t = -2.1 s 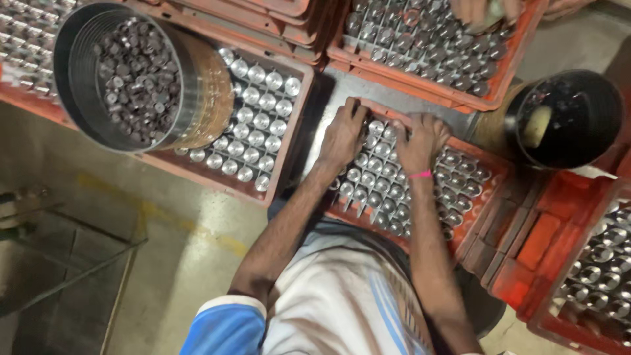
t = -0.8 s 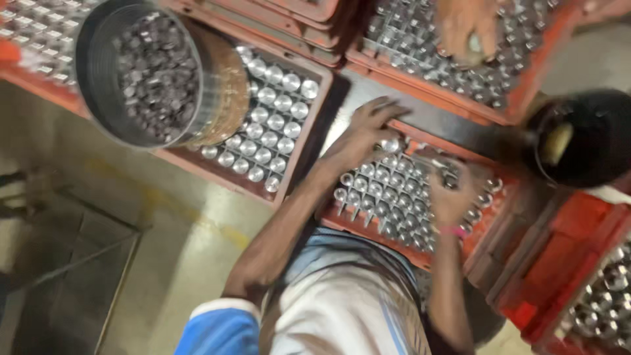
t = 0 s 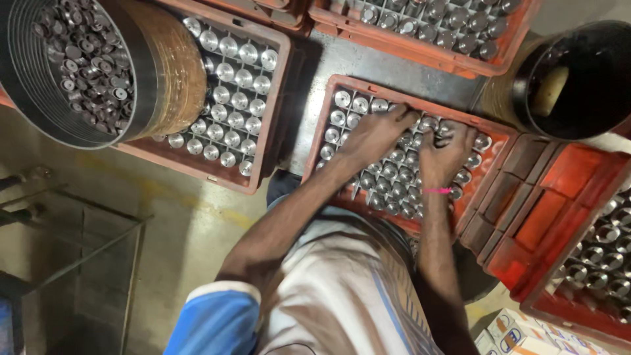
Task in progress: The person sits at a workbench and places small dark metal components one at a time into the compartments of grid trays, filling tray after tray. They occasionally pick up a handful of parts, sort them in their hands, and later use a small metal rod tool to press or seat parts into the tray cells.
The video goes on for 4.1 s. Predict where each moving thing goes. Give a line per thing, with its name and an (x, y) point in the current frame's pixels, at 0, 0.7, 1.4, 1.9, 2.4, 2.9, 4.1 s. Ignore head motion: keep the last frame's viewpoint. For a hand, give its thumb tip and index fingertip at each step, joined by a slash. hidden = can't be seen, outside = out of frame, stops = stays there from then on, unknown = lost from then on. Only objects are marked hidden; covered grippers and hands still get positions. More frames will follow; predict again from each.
shiny metal cylinder: (445, 132) (461, 168) hidden hidden hidden hidden hidden
shiny metal cylinder: hidden hidden (462, 138) (465, 141) (473, 149) (476, 142) hidden
left hand: (398, 129)/(411, 114) (406, 122)/(401, 103) (440, 142)/(460, 128) (445, 132)/(450, 130) (452, 141)/(464, 124) (399, 130)/(405, 118) (341, 127)/(335, 108)
right hand: (426, 129)/(443, 120) (462, 157)/(469, 148) (452, 146)/(480, 134) (450, 140)/(475, 137) (465, 142)/(486, 142) (465, 151)/(492, 137) (417, 142)/(424, 137)

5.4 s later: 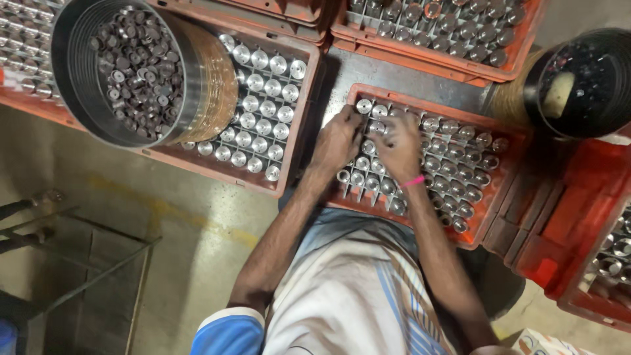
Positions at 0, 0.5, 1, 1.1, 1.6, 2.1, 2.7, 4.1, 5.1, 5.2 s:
shiny metal cylinder: hidden (410, 143) (435, 148) (454, 159) (410, 142) hidden hidden hidden hidden hidden
left hand: (358, 136)/(362, 124) (392, 134)/(398, 128) (379, 143)/(388, 120) (379, 138)/(382, 120) (391, 140)/(393, 128) (427, 145)/(432, 139) (416, 145)/(429, 136) (443, 157)/(454, 136) (441, 161)/(454, 143) (445, 158)/(469, 141)
right hand: (379, 136)/(386, 125) (396, 141)/(423, 119) (431, 152)/(441, 143) (459, 158)/(459, 146) (407, 148)/(415, 133) (430, 154)/(449, 142) (436, 155)/(451, 148) (454, 164)/(480, 151) (466, 161)/(482, 153) (474, 164)/(493, 155)

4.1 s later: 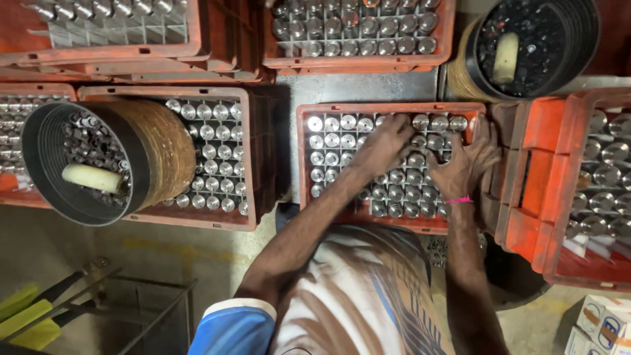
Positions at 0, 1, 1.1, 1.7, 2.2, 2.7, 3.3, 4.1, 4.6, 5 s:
shiny metal cylinder: hidden hidden hidden (453, 143) (460, 171) (455, 148) hidden hidden hidden hidden
shiny metal cylinder: hidden hidden hidden hidden hidden hidden hidden hidden (365, 158) (406, 172)
left hand: (408, 150)/(412, 128) (408, 155)/(415, 135) (410, 151)/(426, 130) (345, 167)/(341, 146) (323, 168)/(311, 148) (316, 183)/(304, 163) (321, 169)/(313, 156) (311, 167)/(309, 161) (345, 160)/(355, 149) (327, 162)/(327, 144)
right hand: (427, 152)/(449, 133) (431, 149)/(444, 137) (443, 148)/(458, 135) (445, 151)/(460, 131) (465, 151)/(475, 146) (431, 142)/(438, 136) (332, 167)/(338, 148) (330, 175)/(330, 156) (359, 166)/(374, 149) (409, 163)/(405, 151)

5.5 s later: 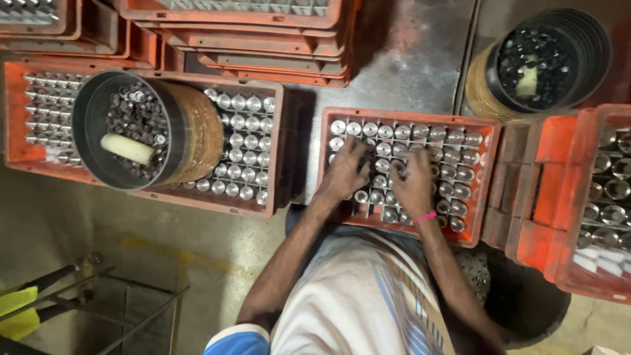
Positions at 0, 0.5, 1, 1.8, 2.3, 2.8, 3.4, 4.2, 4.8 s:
left hand: (369, 167)/(371, 151) (366, 173)/(370, 151) (392, 171)/(407, 160) (395, 178)/(405, 164) (401, 183)/(417, 160) (408, 177)/(418, 162) (430, 171)/(443, 156) (421, 180)/(428, 171) (338, 191)/(331, 172)
right hand: (390, 170)/(400, 157) (405, 176)/(420, 165) (405, 178)/(426, 164) (408, 181)/(418, 167) (414, 190)/(431, 173) (437, 175)/(455, 166) (442, 179)/(458, 172) (450, 184)/(465, 172) (475, 198)/(487, 189)

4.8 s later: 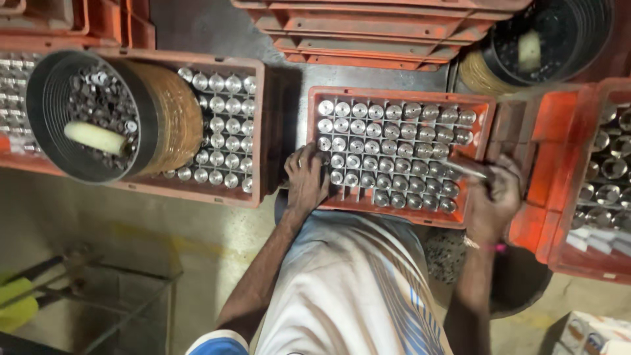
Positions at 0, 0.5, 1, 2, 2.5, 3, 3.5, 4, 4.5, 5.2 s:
shiny metal cylinder: hidden hidden hidden hidden hidden hidden hidden (372, 164) (411, 167) hidden
left hand: (327, 174)/(320, 154) (329, 171)/(319, 151) (332, 171)/(321, 156) (328, 167)/(323, 154) (323, 169)/(321, 153) (329, 169)/(320, 151) (320, 161)/(322, 146) (351, 166)/(363, 153) (363, 157)/(367, 149) (354, 167)/(351, 149)
right hand: (468, 178)/(480, 169) (457, 164)/(469, 152) (445, 155)/(448, 148) (366, 157)/(366, 147) (341, 187)/(340, 156) (344, 166)/(343, 148) (357, 160)/(356, 156) (368, 171)/(382, 155) (404, 166)/(406, 149) (371, 172)/(373, 155)

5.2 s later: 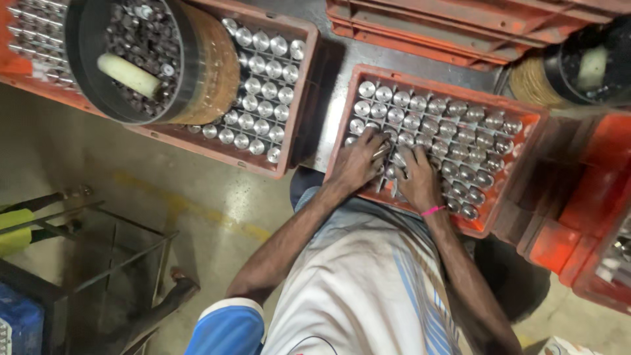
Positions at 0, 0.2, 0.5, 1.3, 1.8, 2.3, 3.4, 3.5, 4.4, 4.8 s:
shiny metal cylinder: hidden hidden hidden hidden hidden hidden hidden hidden (483, 183) (488, 206)
left hand: (381, 157)/(382, 138) (384, 160)/(386, 149) (394, 172)/(407, 154) (414, 161)/(419, 145) (417, 169)/(426, 153) (380, 164)/(391, 143) (430, 181)/(435, 168) (435, 176)/(447, 165) (455, 176)/(463, 159) (447, 174)/(457, 165)
right hand: (397, 165)/(403, 148) (420, 162)/(429, 151) (423, 172)/(442, 164) (449, 175)/(459, 166) (427, 175)/(438, 161) (456, 185)/(476, 172) (462, 183)/(480, 178) (460, 186)/(472, 175) (474, 192)/(497, 185) (495, 191)/(501, 191)

